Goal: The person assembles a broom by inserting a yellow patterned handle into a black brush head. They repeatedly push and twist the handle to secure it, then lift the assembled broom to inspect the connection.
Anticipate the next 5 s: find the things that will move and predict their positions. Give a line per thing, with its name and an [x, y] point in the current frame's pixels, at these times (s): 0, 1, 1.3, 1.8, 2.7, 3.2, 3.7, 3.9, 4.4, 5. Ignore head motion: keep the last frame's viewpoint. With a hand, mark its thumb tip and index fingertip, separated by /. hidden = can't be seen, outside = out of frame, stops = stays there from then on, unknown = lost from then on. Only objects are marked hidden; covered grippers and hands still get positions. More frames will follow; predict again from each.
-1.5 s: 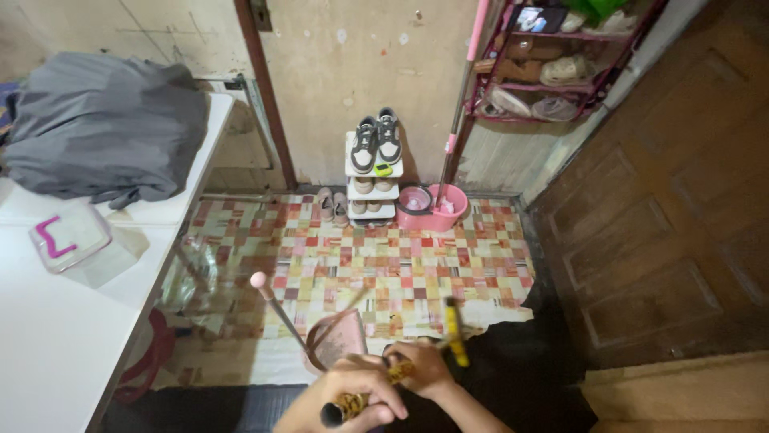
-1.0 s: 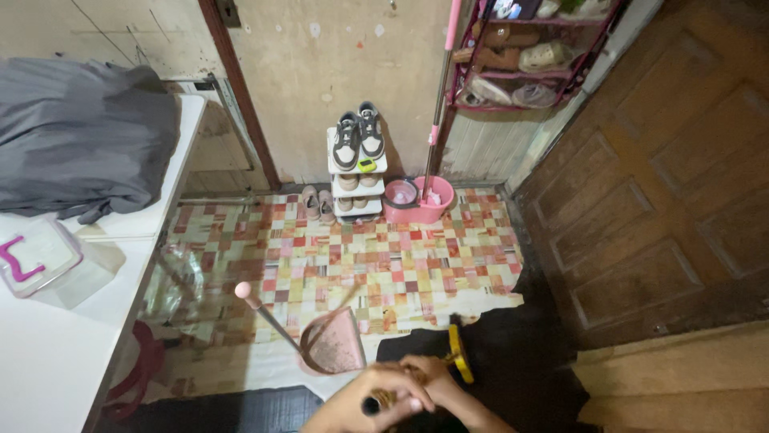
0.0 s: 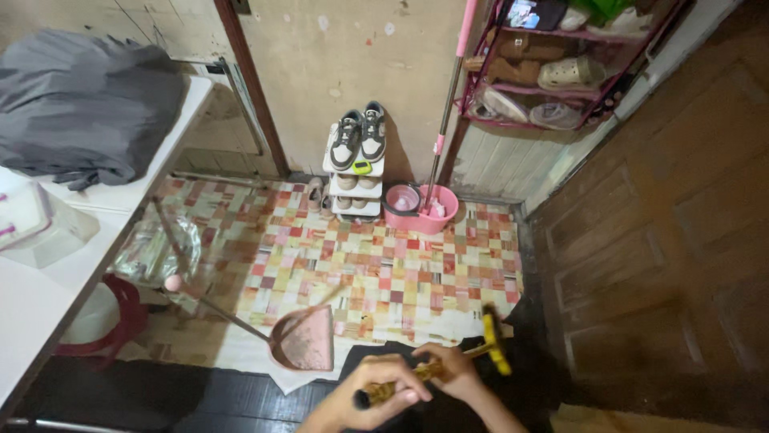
yellow leopard-print broom: [428, 370] [368, 336] [363, 341] [448, 354] [374, 376] outside outside outside outside [361, 363]
left hand: [416, 397]/[422, 398] [438, 404]/[446, 398] [443, 412]/[447, 405] [455, 370]/[448, 368] outside outside outside outside outside [347, 387]/[340, 385]
right hand: [422, 369]/[415, 356] [351, 371]/[342, 370] [352, 376]/[340, 375] [429, 359]/[430, 350] [372, 401]/[370, 398] [375, 432]/[377, 420] outside outside outside/[308, 432] [350, 366]/[351, 362]

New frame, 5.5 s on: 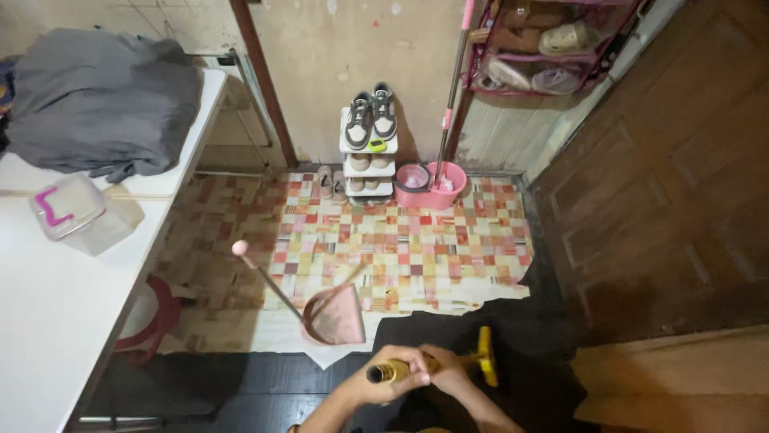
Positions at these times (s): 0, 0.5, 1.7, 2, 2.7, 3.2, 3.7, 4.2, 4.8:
yellow leopard-print broom: [430, 364] [366, 377] [548, 425] [541, 432] outside outside outside outside outside
pink long-handled dustpan: [329, 316] [329, 316] [332, 317] [335, 330] outside outside stops
left hand: [428, 382]/[423, 383] [396, 414]/[393, 396] [274, 273]/[266, 260] [255, 317]/[239, 297] outside/[193, 428] outside outside outside outside
right hand: [417, 364]/[420, 361] [361, 371]/[356, 350] [508, 390]/[501, 382] [502, 400]/[494, 394] outside outside outside outside outside

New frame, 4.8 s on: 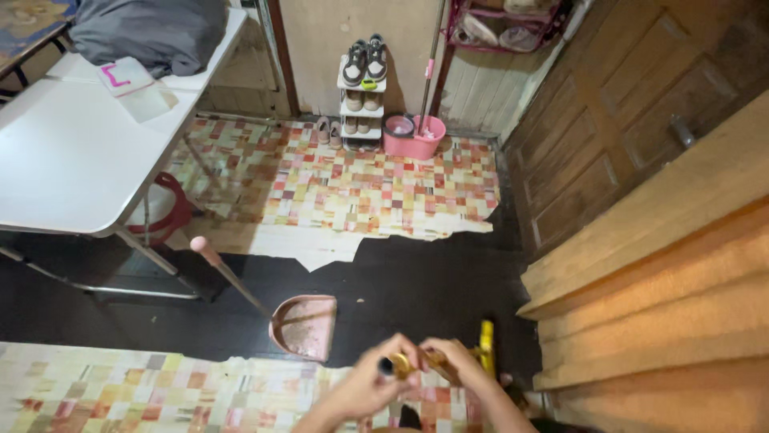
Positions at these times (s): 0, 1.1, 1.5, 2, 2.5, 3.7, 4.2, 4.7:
yellow leopard-print broom: [437, 362] [439, 335] [476, 347] [407, 343] [440, 348] [382, 345] [289, 334] [390, 359]
left hand: [423, 382]/[412, 370] [493, 345]/[499, 324] [478, 338]/[467, 343] [442, 330]/[434, 345] [477, 347]/[463, 343] [373, 340]/[360, 352] [310, 339]/[291, 337] [378, 351]/[359, 362]
right hand: [431, 364]/[421, 352] [408, 328]/[403, 318] [450, 348]/[453, 338] [424, 349]/[426, 349] [418, 341]/[405, 331] [372, 345]/[379, 345] [292, 326]/[296, 322] [384, 361]/[393, 356]

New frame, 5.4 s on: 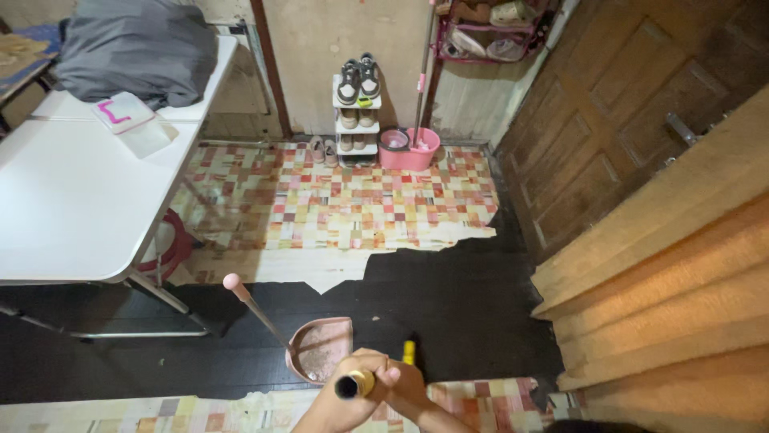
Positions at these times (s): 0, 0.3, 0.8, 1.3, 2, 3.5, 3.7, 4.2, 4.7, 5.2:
yellow leopard-print broom: [365, 380] [404, 386] [486, 355] [455, 367] [350, 394] [361, 406] [371, 381] [470, 377] [451, 355] [483, 369]
left hand: [400, 375]/[383, 388] [445, 394]/[423, 387] [484, 355]/[469, 370] [449, 362]/[436, 379] [352, 408]/[328, 411] [399, 415]/[373, 407] [421, 389]/[393, 386] [504, 372]/[483, 380] [507, 348]/[498, 352] [552, 376]/[526, 368]
right hand: [367, 376]/[373, 377] [376, 386]/[376, 376] [473, 360]/[478, 356] [448, 372]/[448, 362] [348, 396]/[348, 390] [354, 396]/[353, 387] [390, 383]/[387, 371] [470, 370]/[472, 369] [429, 364]/[429, 364] [448, 372]/[443, 364]

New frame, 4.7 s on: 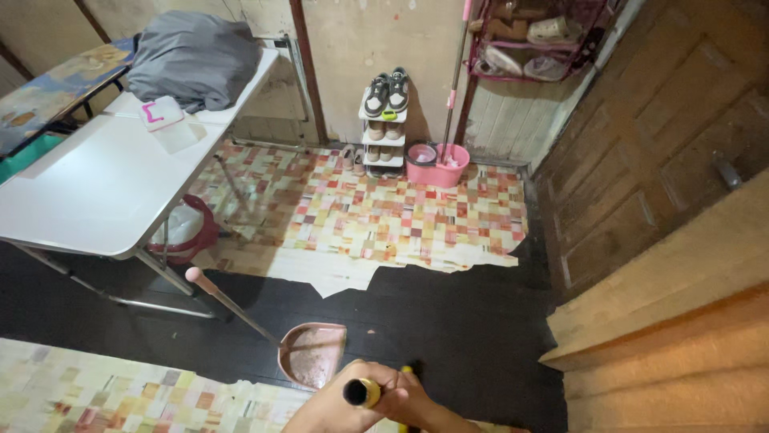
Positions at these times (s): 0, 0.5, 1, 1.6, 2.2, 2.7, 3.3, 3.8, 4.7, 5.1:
yellow leopard-print broom: [373, 392] [383, 416] [410, 418] [289, 415] [215, 424] outside [251, 405] outside outside [114, 407]
pink long-handled dustpan: [309, 352] [309, 352] [309, 352] [309, 352] [309, 352] [309, 352] [309, 352] [294, 356] [324, 330] [396, 362]
left hand: [402, 400]/[396, 402] outside/[396, 429] [391, 422]/[377, 431] [267, 429]/outside outside outside [223, 384]/[212, 399] [181, 406]/[181, 422] [206, 401]/[208, 411] [81, 399]/[111, 387]
right hand: [365, 394]/[368, 395] [367, 409]/[367, 399] [411, 407]/[414, 406] [296, 411]/[305, 407] [238, 423]/[254, 416] outside [277, 398]/[264, 384] [214, 288]/[196, 263] [387, 275]/[390, 266] [474, 315]/[485, 317]

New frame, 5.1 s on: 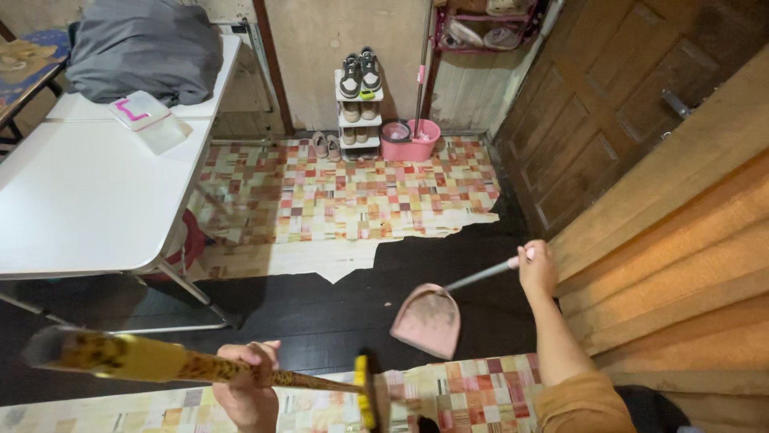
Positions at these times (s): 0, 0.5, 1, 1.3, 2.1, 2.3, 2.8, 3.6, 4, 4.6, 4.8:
yellow leopard-print broom: [270, 376] [329, 349] [390, 328] [441, 330] [366, 400] [379, 402] [442, 425] outside outside outside outside
pink long-handled dustpan: [429, 318] [483, 360] stops
left hand: [241, 374]/[257, 361] [344, 346]/[340, 342] [401, 331]/[395, 324] [453, 338]/[441, 328] [352, 407]/[354, 389] [359, 416]/[367, 395] [440, 429]/[444, 410] outside/[369, 420] outside/[360, 420] outside outside
right hand: [519, 248]/[529, 248] [590, 280]/[605, 284] [594, 278]/[608, 264] [546, 306]/[532, 264] [395, 388]/[406, 409] [414, 388]/[424, 413] outside outside outside outside outside

